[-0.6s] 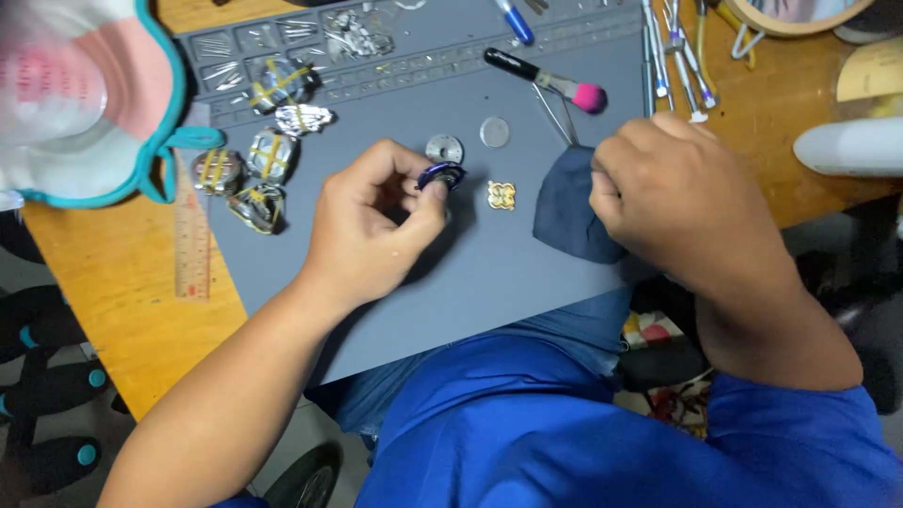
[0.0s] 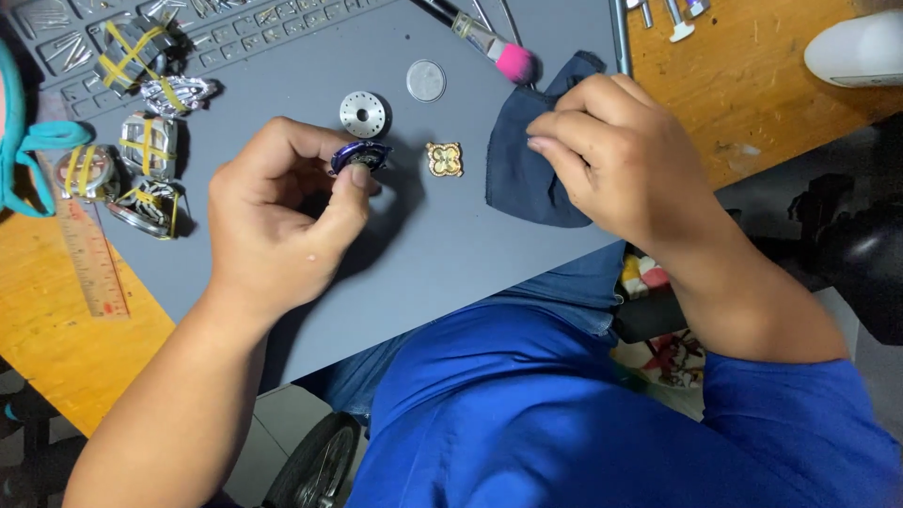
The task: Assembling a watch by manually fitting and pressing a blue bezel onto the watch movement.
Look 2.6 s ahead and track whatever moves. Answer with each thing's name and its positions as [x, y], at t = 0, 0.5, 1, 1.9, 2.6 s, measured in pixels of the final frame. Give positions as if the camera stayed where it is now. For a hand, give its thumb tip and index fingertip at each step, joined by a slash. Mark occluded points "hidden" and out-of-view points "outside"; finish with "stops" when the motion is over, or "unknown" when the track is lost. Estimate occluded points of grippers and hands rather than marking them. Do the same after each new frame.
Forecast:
watch with blue bezel: [360, 157] [371, 171] [369, 174] [347, 183] [342, 172]
left hand: [363, 169]/[349, 170] [371, 186]/[359, 183] [370, 186]/[357, 187] [354, 192]/[335, 200] [346, 187]/[335, 182]
right hand: [537, 138]/[533, 131] [533, 141]/[550, 113] [527, 121]/[538, 104] [555, 101]/[560, 93] [380, 102]/[387, 104]

